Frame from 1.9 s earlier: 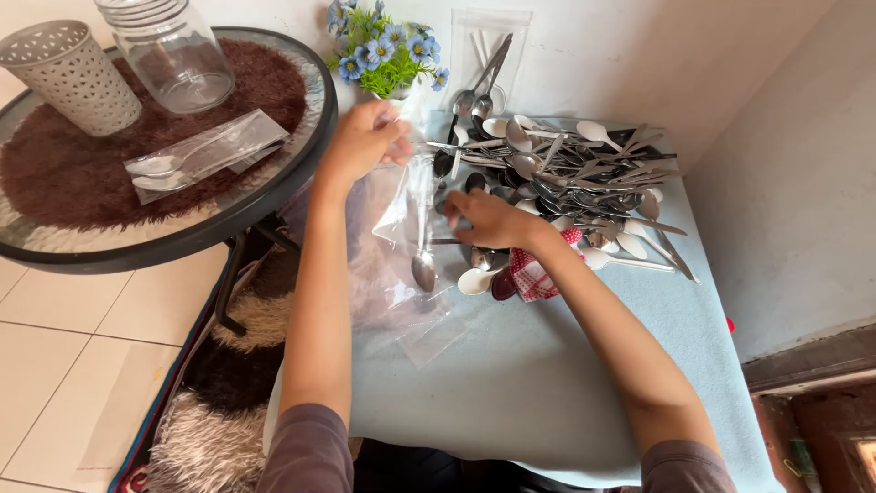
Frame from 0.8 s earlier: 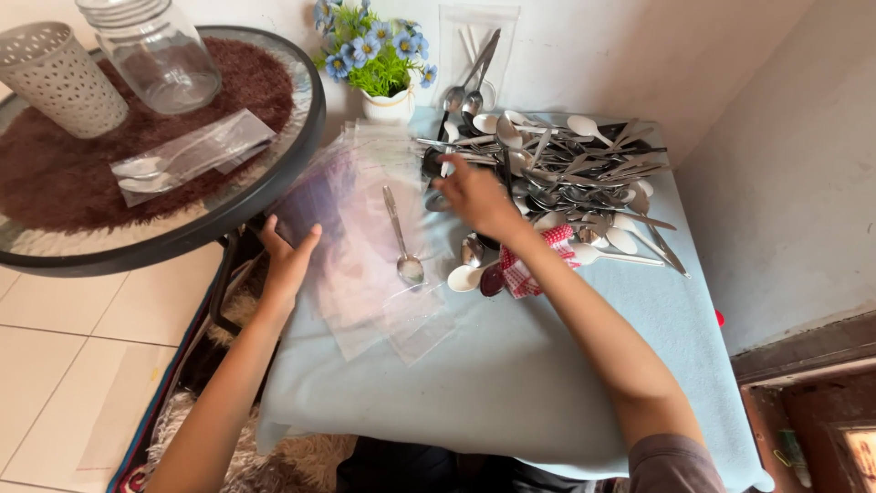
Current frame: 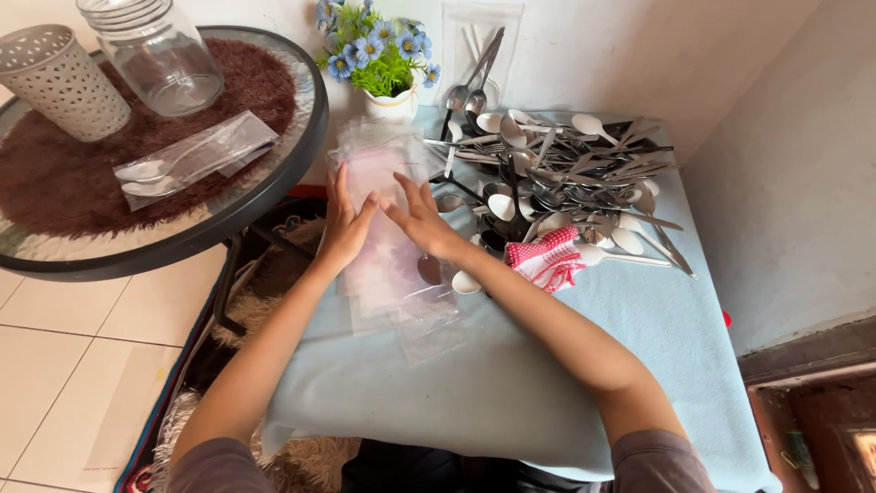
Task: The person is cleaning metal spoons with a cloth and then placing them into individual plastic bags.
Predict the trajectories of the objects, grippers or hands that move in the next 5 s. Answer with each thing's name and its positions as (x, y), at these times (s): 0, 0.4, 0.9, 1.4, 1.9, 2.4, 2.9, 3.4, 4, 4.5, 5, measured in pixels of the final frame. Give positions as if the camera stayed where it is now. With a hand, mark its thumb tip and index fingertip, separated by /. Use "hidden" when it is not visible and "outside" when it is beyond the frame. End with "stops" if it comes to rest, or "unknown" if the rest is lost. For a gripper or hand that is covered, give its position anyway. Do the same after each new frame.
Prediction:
red and white checkered cloth: (545, 260) (545, 260) (531, 269) (513, 282) (494, 258) (493, 255) (482, 241) (492, 246) (510, 225) (529, 223) (538, 171)
metal spoon: hidden hidden hidden hidden hidden hidden (547, 229) (516, 249) (527, 223) (537, 224) (535, 176)
left hand: (374, 198)/(343, 167) (431, 245)/(426, 207) (508, 293)/(503, 259) (508, 295)/(507, 273) (487, 267)/(489, 245) (485, 267)/(491, 249) (476, 257)/(482, 236) (483, 268)/(498, 231) (515, 228)/(507, 207) (500, 194)/(527, 193) (520, 122)/(543, 143)
right hand: (379, 204)/(392, 173) (486, 212)/(482, 168) (536, 258)/(532, 245) (536, 259)/(528, 257) (600, 202)/(608, 187) (593, 206)/(596, 202) (583, 218)/(562, 207) (537, 281)/(522, 296) (543, 274)/(529, 276) (541, 267)/(529, 284) (530, 212)/(518, 229)

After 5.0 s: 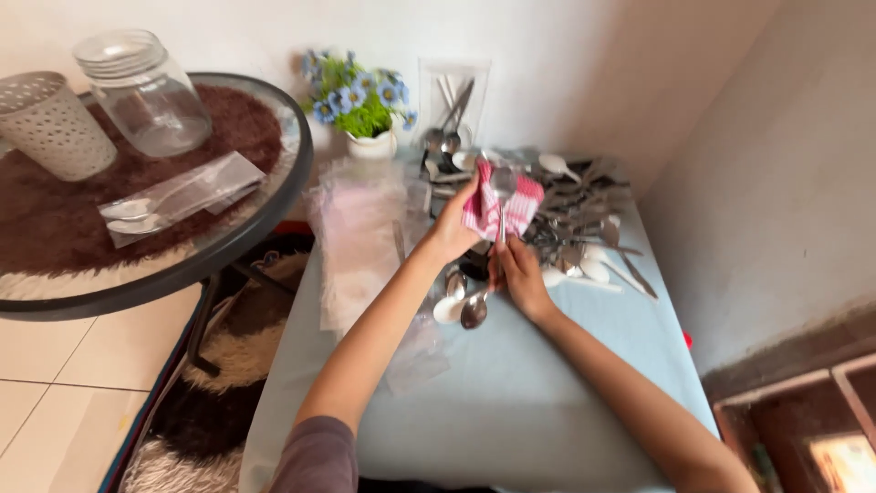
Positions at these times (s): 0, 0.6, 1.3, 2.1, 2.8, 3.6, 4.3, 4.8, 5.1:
red and white checkered cloth: (502, 204) (503, 205) (486, 196) (491, 201) (481, 189) (479, 192) (470, 177) (468, 190) (492, 200)
metal spoon: (502, 208) (508, 202) (494, 225) (495, 226) (493, 222) (490, 225) (519, 201) (484, 224) (499, 226)
left hand: (485, 162)/(506, 179) (490, 191)/(506, 192) (491, 196)/(485, 186) (503, 203)/(499, 190) (495, 201)/(484, 176) (497, 198)/(487, 186) (474, 174)/(468, 164) (463, 169)/(473, 181) (501, 194)/(492, 189)
right hand: (499, 241)/(488, 257) (504, 241)/(497, 242) (498, 248)/(486, 252) (500, 247)/(486, 252) (499, 246)/(485, 254) (498, 248)/(483, 255) (527, 234)/(506, 227) (494, 247)/(481, 248) (503, 245)/(491, 247)

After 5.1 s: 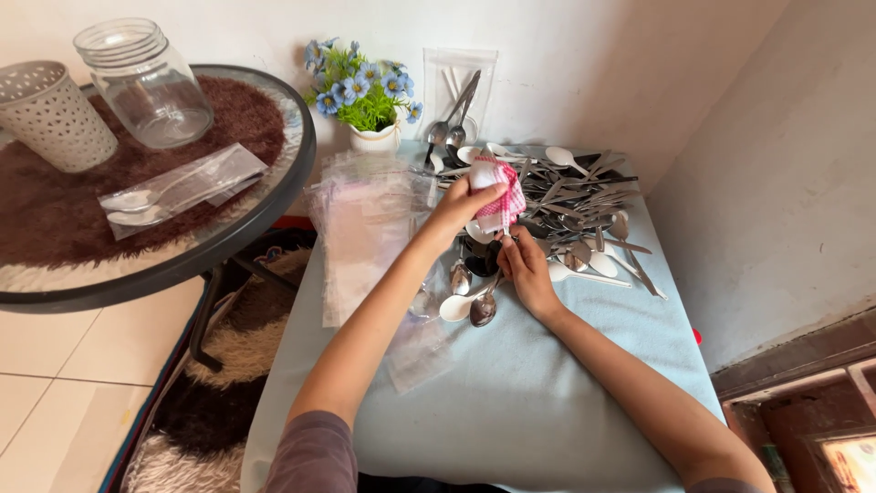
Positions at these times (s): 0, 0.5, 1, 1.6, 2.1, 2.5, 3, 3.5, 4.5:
red and white checkered cloth: (497, 192) (470, 172) (478, 180) (490, 181) (500, 181) (485, 178) (503, 179) (492, 176) (512, 190)
metal spoon: (504, 219) (482, 218) (488, 222) (493, 219) (496, 221) (490, 222) (506, 210) (505, 210) (513, 209)
left hand: (507, 185)/(497, 181) (475, 152)/(477, 171) (471, 143)/(486, 162) (488, 155)/(497, 183) (496, 169)/(499, 194) (488, 170)/(476, 199) (485, 165)/(502, 163) (477, 158)/(494, 160) (510, 184)/(510, 168)
right hand: (508, 238)/(495, 240) (492, 249)/(482, 251) (494, 250)/(483, 249) (497, 248)/(486, 249) (496, 249)/(482, 251) (497, 250)/(482, 252) (514, 233)/(502, 237) (518, 230)/(503, 238) (510, 238)/(500, 239)

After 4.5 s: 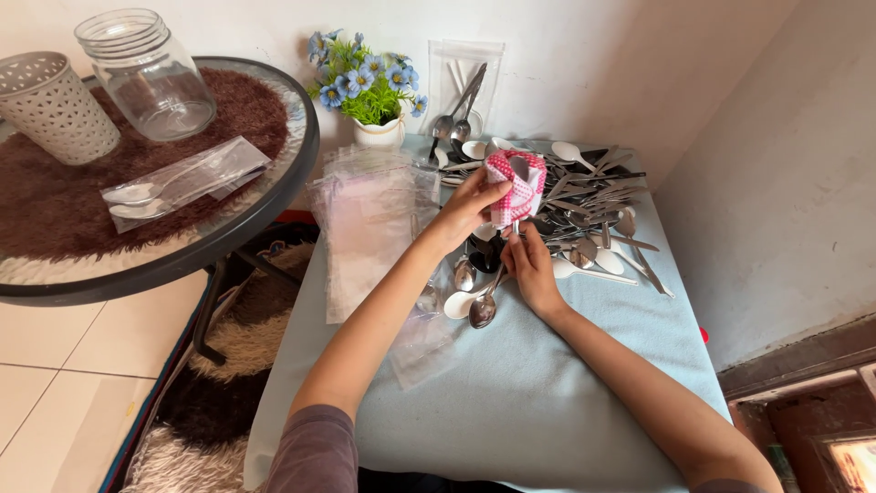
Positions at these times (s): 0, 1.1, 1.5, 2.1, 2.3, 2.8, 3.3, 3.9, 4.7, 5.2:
red and white checkered cloth: (516, 186) (497, 173) (511, 182) (506, 176) (511, 179) (525, 190) (513, 189) (483, 195) (467, 198) (464, 198)
metal spoon: (517, 205) (502, 213) (511, 217) (506, 214) (507, 217) (522, 221) (518, 220) (493, 210) (484, 229) (480, 230)
left hand: (514, 180)/(514, 164) (509, 190)/(503, 155) (522, 202)/(516, 169) (506, 195)/(500, 160) (512, 195)/(507, 164) (550, 201)/(531, 174) (535, 197)/(516, 177) (496, 197)/(485, 180) (476, 186)/(468, 178) (473, 186)/(466, 177)
right hand: (514, 235)/(503, 236) (505, 239)/(493, 243) (508, 238)/(496, 239) (505, 238)/(493, 239) (505, 238)/(493, 239) (516, 234)/(504, 236) (513, 230)/(502, 236) (507, 236)/(498, 232) (496, 247)/(486, 237) (493, 252)/(482, 242)

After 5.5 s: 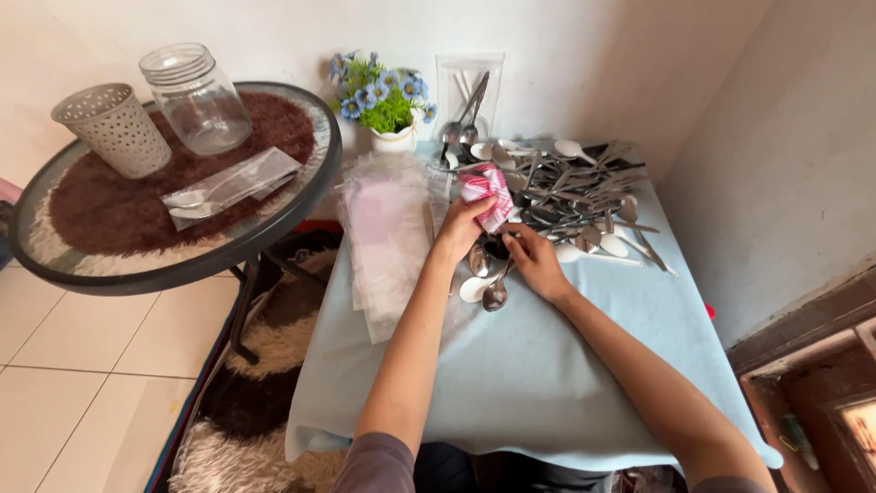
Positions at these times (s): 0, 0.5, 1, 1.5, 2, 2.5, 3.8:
red and white checkered cloth: (486, 194) (479, 193) (484, 195) (476, 190) (461, 183) (463, 182) (480, 189)
left hand: (499, 193)/(491, 181) (488, 184)/(476, 175) (500, 189)/(489, 182) (497, 191)/(482, 183) (474, 174)/(461, 169) (476, 175)/(463, 170) (488, 188)/(477, 172)

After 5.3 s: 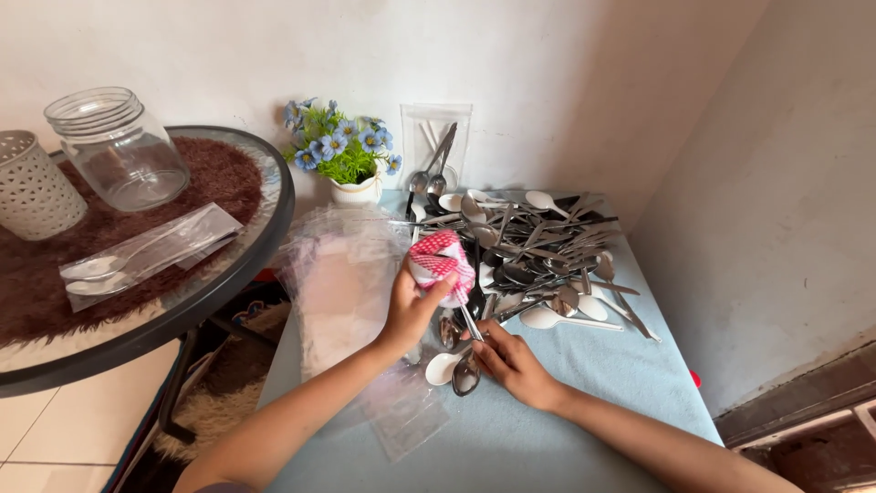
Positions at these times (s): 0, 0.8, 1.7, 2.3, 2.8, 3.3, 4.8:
red and white checkered cloth: (441, 266) (440, 270) (450, 282) (424, 259) (429, 268) (454, 294) (473, 307)
metal spoon: (461, 307) (462, 313) (465, 312) (496, 267) (458, 313) (464, 297) (475, 261)
left hand: (452, 280)/(441, 253) (449, 288)/(441, 263) (468, 290)/(458, 276) (419, 253)/(416, 242) (426, 244)/(438, 248) (460, 281)/(465, 277) (490, 319)/(486, 308)
right hand: (476, 344)/(466, 343) (476, 351)/(461, 351) (478, 347)/(460, 344) (518, 313)/(495, 305) (477, 345)/(464, 341) (478, 339)/(467, 338) (488, 340)/(480, 359)

